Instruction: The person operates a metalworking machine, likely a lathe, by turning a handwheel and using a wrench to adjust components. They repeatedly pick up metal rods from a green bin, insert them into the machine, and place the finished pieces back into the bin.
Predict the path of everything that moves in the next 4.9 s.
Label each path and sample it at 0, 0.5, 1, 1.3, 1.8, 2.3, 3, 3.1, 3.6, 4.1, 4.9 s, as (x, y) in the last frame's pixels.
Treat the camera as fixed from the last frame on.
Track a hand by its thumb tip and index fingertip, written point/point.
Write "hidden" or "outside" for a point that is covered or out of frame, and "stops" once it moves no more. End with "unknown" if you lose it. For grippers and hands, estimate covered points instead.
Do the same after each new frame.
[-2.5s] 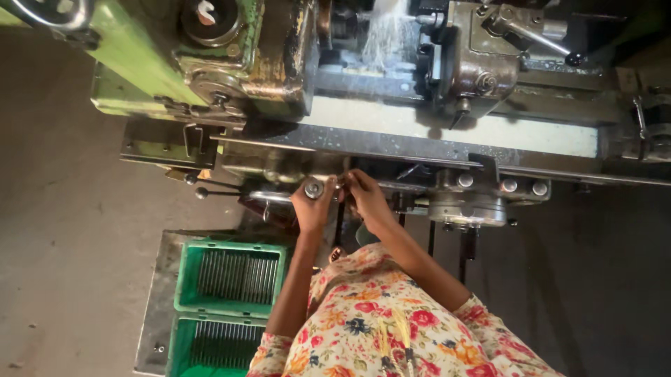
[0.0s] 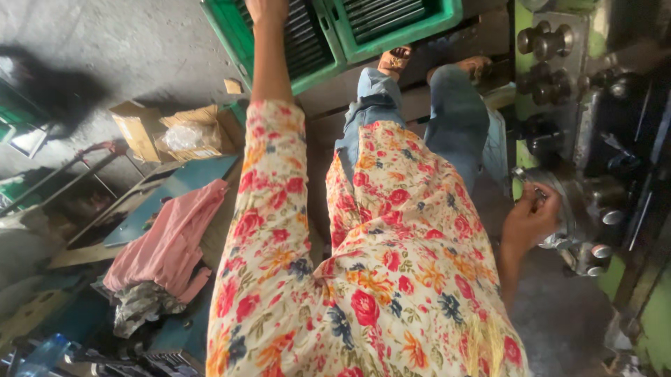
steel rod: hidden hidden hidden hidden (513, 106) (507, 115) (500, 127) (501, 127) (501, 127) (554, 147) outside
round steel clamp collar: (518, 173) (511, 192) (500, 148) (558, 93) (571, 96) (577, 100) (584, 105) (587, 107) (573, 136) (642, 144) outside
small hex key wrench: (538, 196) (530, 207) (519, 166) (573, 123) (571, 129) (578, 132) (589, 135) (591, 139) (610, 154) (628, 168) outside
right hand: (529, 183)/(534, 187) (520, 197)/(526, 200) (511, 153)/(515, 157) (568, 116)/(567, 118) (560, 122)/(578, 123) (535, 133)/(520, 142) (572, 140)/(599, 140) (576, 146)/(603, 143) (545, 167)/(565, 168) (600, 178)/(618, 182) outside

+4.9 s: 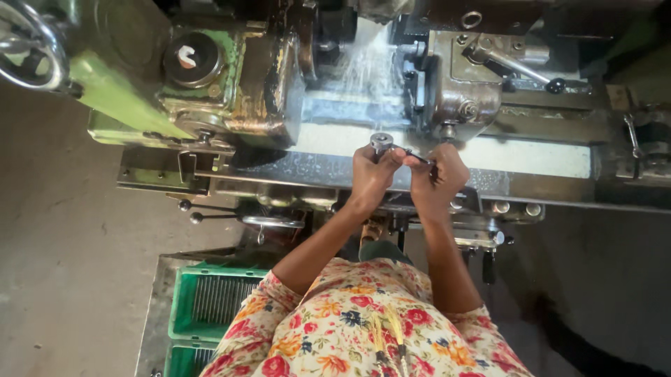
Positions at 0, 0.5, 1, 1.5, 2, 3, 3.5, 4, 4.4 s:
steel rod: (377, 157) (354, 155) (363, 113) (373, 98) (391, 74) (378, 74) (370, 73) (370, 70) (367, 63)
steel rod: (377, 47) (377, 47) (377, 47) (377, 47) (377, 47) (380, 62) (373, 62) (373, 60) (370, 54)
round steel clamp collar: (381, 140) (347, 117) (346, 82) hidden hidden (344, 75) (336, 75) (336, 74) (333, 71)
round steel clamp collar: hidden hidden hidden (339, 50) (339, 50) (355, 58) (347, 59) (348, 57) (345, 52)
left hand: (405, 148)/(403, 157) (359, 118)/(354, 130) (359, 78)/(357, 83) (363, 58)/(364, 58) (372, 43)/(368, 44) (352, 47)/(356, 46) (346, 52)/(349, 53) (346, 48)/(351, 49) (355, 45)/(356, 45)
right hand: (406, 157)/(433, 169) (529, 95)/(527, 117) (537, 97)/(552, 87) (532, 88)/(546, 83) (535, 89)/(549, 88) (535, 91)/(552, 90) (539, 90)/(553, 90) (544, 88)/(554, 89) (545, 90)/(555, 91)

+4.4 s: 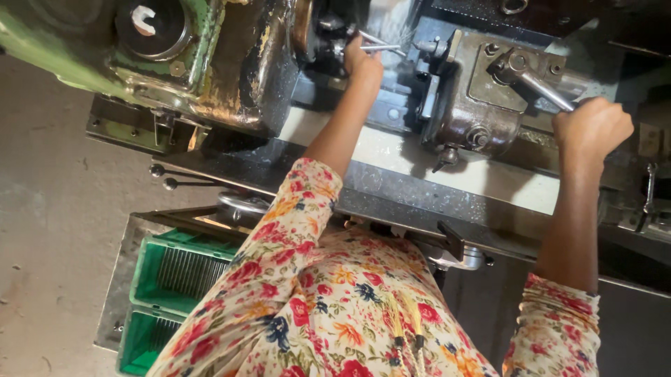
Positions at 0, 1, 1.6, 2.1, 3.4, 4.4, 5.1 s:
steel rod: (377, 48) (392, 38) (381, 35) hidden hidden hidden hidden
steel rod: (381, 43) (377, 42) (296, 64) (202, 224) (248, 280) (140, 353) (199, 355)
round steel clamp collar: (354, 31) (342, 47) (280, 69) (169, 199) (272, 211) (185, 257) (247, 277)
flat dark snap gauge: (452, 240) (452, 240) (452, 240) (452, 240) (323, 255) (391, 282) (315, 309)
left hand: (368, 22)/(370, 21) (356, 14)/(361, 16) (306, 78)/(292, 71) (180, 187)/(186, 194) (285, 227)/(308, 202) (212, 243)/(241, 257) (253, 264)/(295, 240)
right hand: (572, 117)/(582, 120) (560, 131)/(570, 129) (463, 225)/(477, 227) (479, 253)/(478, 245) (333, 248)/(335, 240) (384, 265)/(390, 251) (351, 283)/(351, 278)

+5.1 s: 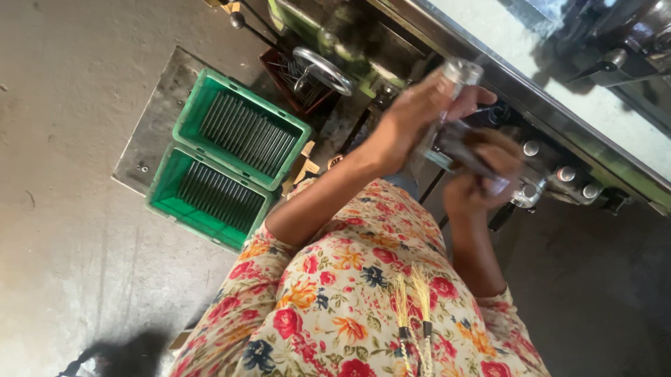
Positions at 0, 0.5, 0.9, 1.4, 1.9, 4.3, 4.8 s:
steel rod: (440, 117) (443, 117) (452, 127) (341, 84) (363, 98) hidden hidden
round steel clamp collar: (461, 72) (473, 79) (472, 88) (345, 69) (364, 95) (440, 166) (449, 183)
small hex key wrench: hidden hidden hidden hidden hidden (461, 166) (471, 182)
flat dark snap gauge: (470, 155) (448, 153) (459, 172) (634, 143) (621, 149) stops
left hand: (433, 79)/(470, 75) (451, 97)/(476, 104) (457, 95)/(476, 107) (372, 89)/(350, 74) (389, 91)/(376, 103) unknown
right hand: (489, 151)/(493, 146) (447, 146)/(453, 143) (476, 158)/(476, 152) (639, 150)/(646, 148) (443, 136)/(437, 128) (448, 165)/(457, 167) (459, 181)/(466, 180)

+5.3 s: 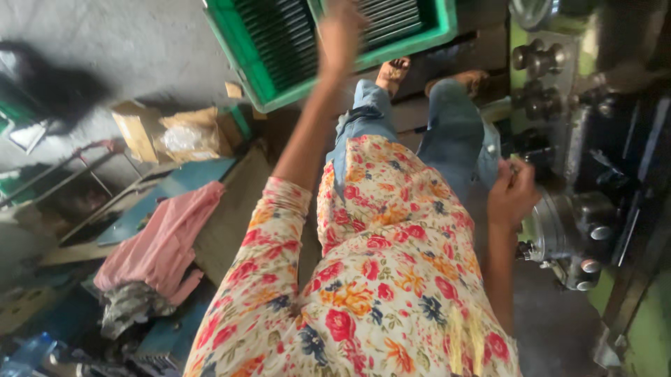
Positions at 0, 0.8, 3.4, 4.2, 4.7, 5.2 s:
steel rod: hidden (581, 155) hidden outside hidden hidden
round steel clamp collar: (493, 150) (607, 159) hidden outside hidden hidden
small hex key wrench: (511, 171) (610, 189) hidden hidden hidden hidden
left hand: (358, 10)/outside (623, 138)/(594, 157) unknown
right hand: (502, 159)/(510, 163) (607, 184)/(618, 186) outside outside outside outside

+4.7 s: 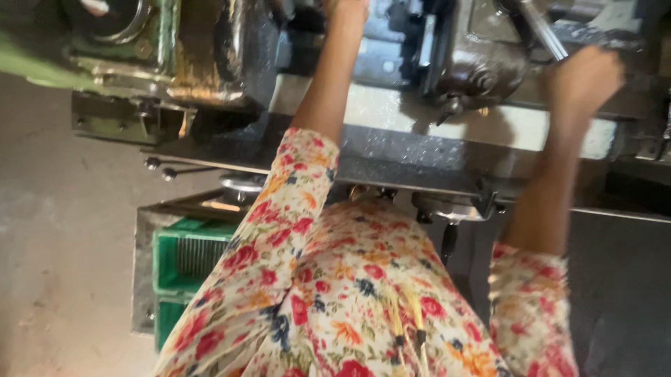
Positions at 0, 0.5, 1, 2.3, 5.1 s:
tailstock lever with black knob: (545, 34) (557, 22) (555, 25) (555, 25) hidden
steel rod: outside outside (349, 36) (299, 199) hidden
round steel clamp collar: outside outside outside (289, 210) (377, 237)
right hand: (570, 61)/(586, 59) (583, 45)/(609, 36) (478, 186)/(486, 192) (322, 187)/(320, 197) (382, 232)/(388, 229)

